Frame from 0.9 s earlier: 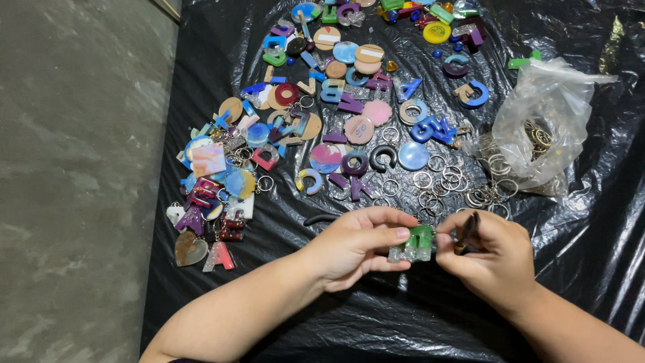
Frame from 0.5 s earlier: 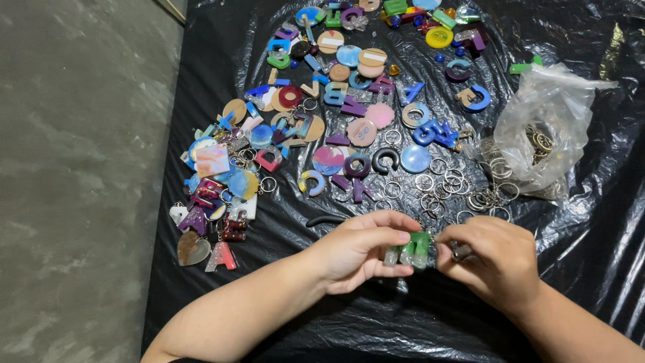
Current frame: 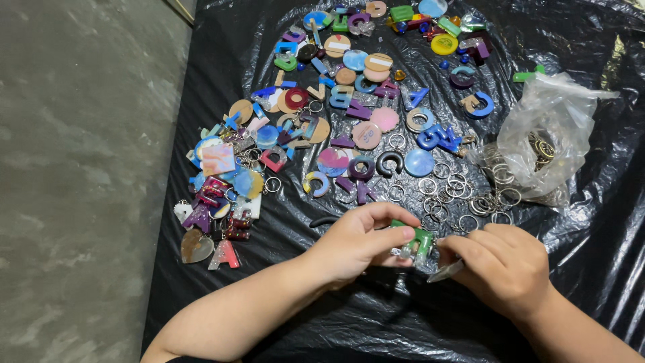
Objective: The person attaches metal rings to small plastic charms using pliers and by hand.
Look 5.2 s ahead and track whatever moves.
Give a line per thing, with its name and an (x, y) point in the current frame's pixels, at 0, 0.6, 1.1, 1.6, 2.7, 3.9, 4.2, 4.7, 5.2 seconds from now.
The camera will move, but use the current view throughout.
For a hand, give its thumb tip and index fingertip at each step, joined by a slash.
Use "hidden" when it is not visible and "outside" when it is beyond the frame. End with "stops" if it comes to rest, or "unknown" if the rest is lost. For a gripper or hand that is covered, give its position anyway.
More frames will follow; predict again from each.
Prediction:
green and clear glitter letter charm: (414, 243) (409, 235) (405, 242) (405, 247) (387, 238) (389, 257) stops
pliers with black and yellow handles: (448, 269) (469, 238) (467, 236) (468, 246) (442, 256) (444, 267) (443, 271) (442, 276) (438, 274)
left hand: (413, 233)/(417, 227) (422, 249)/(427, 234) (424, 248)/(430, 239) (426, 253)/(432, 242) (413, 243)/(407, 236) (412, 271)/(410, 262) (411, 276)/(413, 266) (405, 281)/(411, 269) (403, 278)/(408, 269)
right hand: (439, 253)/(443, 242) (439, 249)/(440, 247) (438, 247)/(438, 242) (439, 256)/(438, 252) (440, 264)/(431, 259) (438, 276)/(430, 263) (436, 278)/(430, 266) (437, 282)/(430, 271) (431, 286)/(427, 283)

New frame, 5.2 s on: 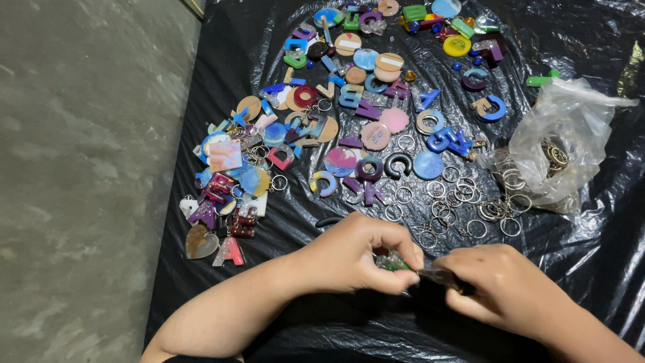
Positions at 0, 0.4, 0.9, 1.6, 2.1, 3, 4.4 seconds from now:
green and clear glitter letter charm: (392, 261) (366, 213) hidden hidden (272, 162) stops
pliers with black and yellow handles: (445, 277) (464, 248) (535, 179) (535, 189) (481, 205) (476, 197) (452, 217)
left hand: (411, 281)/(417, 271) (389, 227)/(388, 205) (254, 143)/(263, 138) (273, 157)/(272, 143) (377, 203)/(393, 207) (411, 239)/(401, 222) (421, 211)/(401, 212)
right hand: (438, 289)/(434, 286) (459, 254)/(457, 254) (507, 200)/(501, 197) (513, 199)/(517, 207) (477, 236)/(456, 204) (469, 226)/(463, 194) (430, 235)/(430, 221)

